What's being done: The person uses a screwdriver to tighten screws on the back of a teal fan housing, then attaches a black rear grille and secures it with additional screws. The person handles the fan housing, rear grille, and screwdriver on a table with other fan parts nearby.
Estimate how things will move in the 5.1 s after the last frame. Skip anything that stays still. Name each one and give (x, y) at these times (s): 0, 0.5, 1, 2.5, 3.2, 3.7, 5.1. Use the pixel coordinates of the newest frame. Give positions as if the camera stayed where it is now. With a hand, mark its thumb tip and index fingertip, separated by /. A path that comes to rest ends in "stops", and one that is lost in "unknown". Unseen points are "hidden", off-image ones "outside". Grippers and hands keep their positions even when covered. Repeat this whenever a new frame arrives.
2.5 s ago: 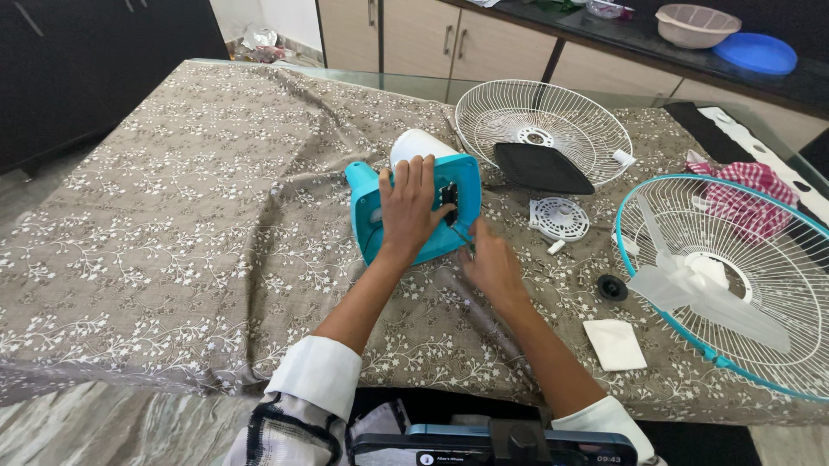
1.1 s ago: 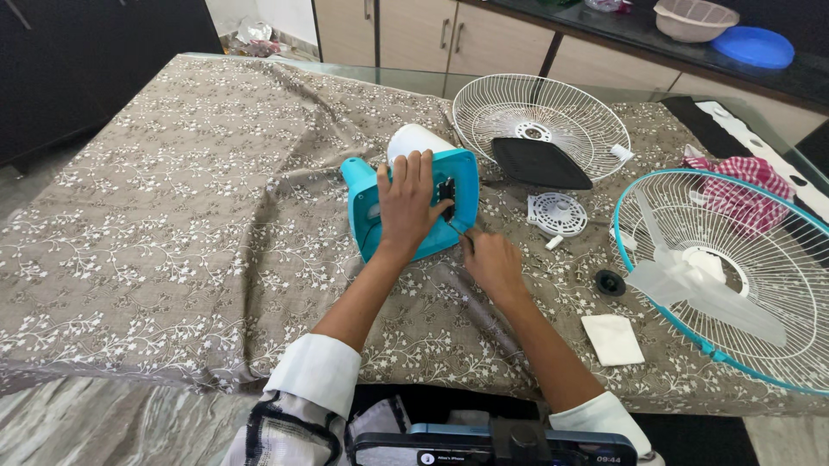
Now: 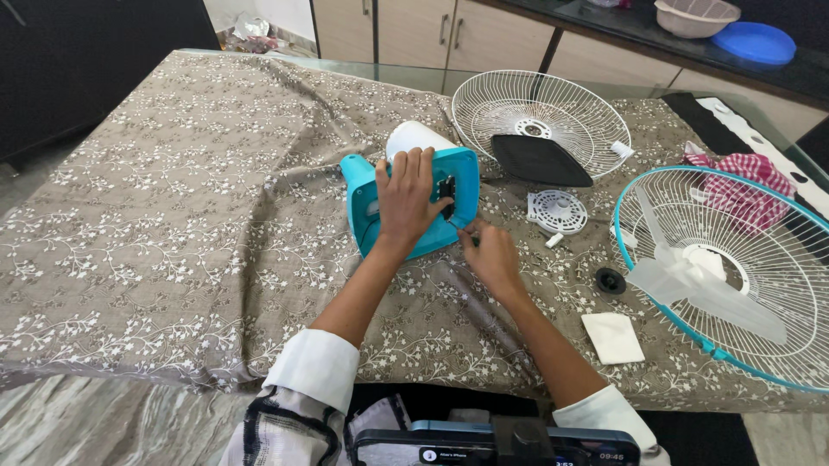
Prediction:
green-handled screwdriver: (466, 234) (467, 235) (475, 230) (434, 233) hidden hidden (437, 246)
white cylindrical capacitor: (373, 207) (373, 207) (373, 207) (373, 207) (398, 214) (417, 220) (409, 223)
left hand: (448, 204)/(427, 149) (446, 203)/(426, 146) (391, 192)/(372, 159) (388, 218)/(376, 193) (383, 222)/(373, 194) (390, 223)/(373, 212) (392, 216)/(397, 195)
right hand: (461, 233)/(464, 230) (462, 236)/(470, 233) (468, 232)/(480, 223) (425, 232)/(417, 212) (408, 227)/(395, 200) (420, 237)/(407, 215) (415, 231)/(413, 217)

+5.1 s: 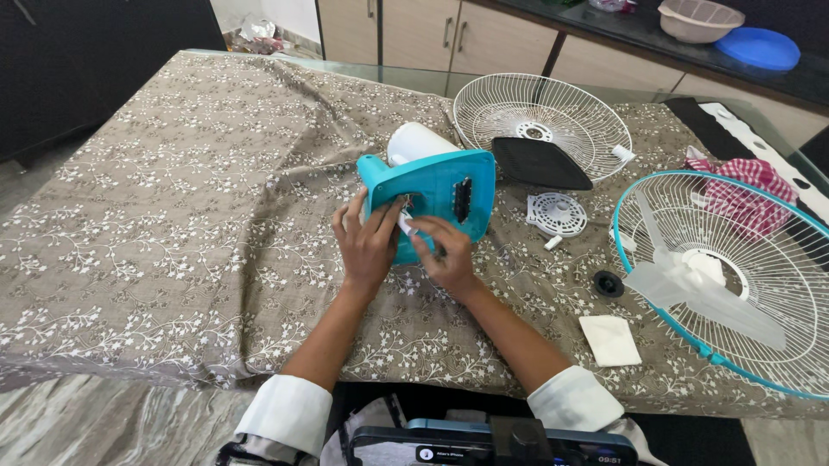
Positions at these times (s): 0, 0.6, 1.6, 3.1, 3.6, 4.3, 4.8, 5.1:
green-handled screwdriver: (438, 249) (440, 236) (424, 242) (452, 229) (461, 222) stops
white cylindrical capacitor: (407, 224) (416, 227) (408, 212) (410, 209) (418, 200) (413, 202) stops
left hand: (393, 218)/(399, 197) (397, 222)/(406, 203) (408, 223)/(403, 199) (410, 219)/(408, 198) (407, 217)/(371, 193) (409, 217)/(367, 185) (414, 217)/(364, 187) (409, 216)/(400, 196)
right hand: (416, 233)/(415, 219) (420, 229)/(417, 198) (417, 239)/(409, 217) (424, 217)/(425, 208) (434, 211)/(430, 206) (428, 211)/(426, 205) stops

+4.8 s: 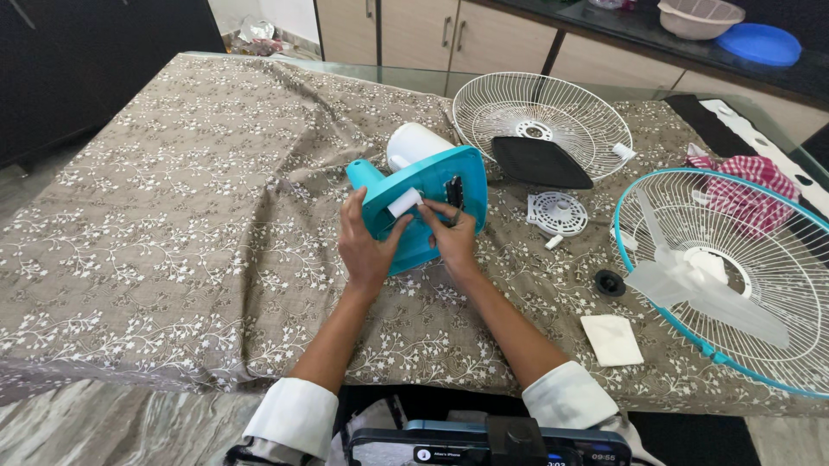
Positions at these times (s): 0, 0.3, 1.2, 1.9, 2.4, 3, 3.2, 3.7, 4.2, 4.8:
green-handled screwdriver: (456, 217) (456, 216) (454, 214) (476, 216) (519, 208) (507, 211) (507, 211) (515, 202) (463, 224) (455, 222)
left hand: (411, 217)/(361, 188) (406, 216)/(397, 196) stops
right hand: (421, 210)/(421, 203) (423, 208)/(421, 200) (421, 207)/(416, 203) (459, 191)/(461, 206) (515, 212)/(512, 205) (504, 218)/(503, 212) (503, 216)/(505, 212) (512, 199)/(512, 192) (439, 213)/(437, 203) (426, 211)/(424, 205)

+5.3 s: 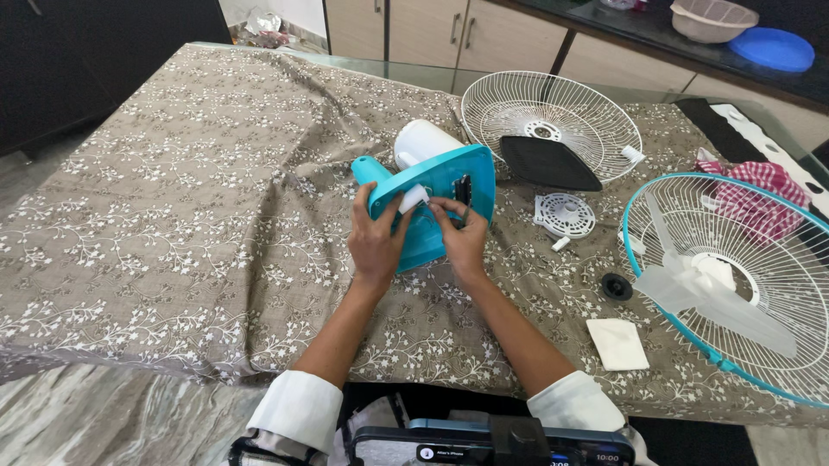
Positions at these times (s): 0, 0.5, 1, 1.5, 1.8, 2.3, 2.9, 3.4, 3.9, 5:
right hand: (432, 205)/(431, 200) (431, 205)/(431, 201) (429, 202)/(430, 196) (429, 203)/(429, 197) (430, 204)/(428, 197) (432, 204)/(428, 199) (445, 204)/(457, 197) (454, 216)/(456, 203) (454, 223)/(456, 213) (444, 216)/(450, 212)

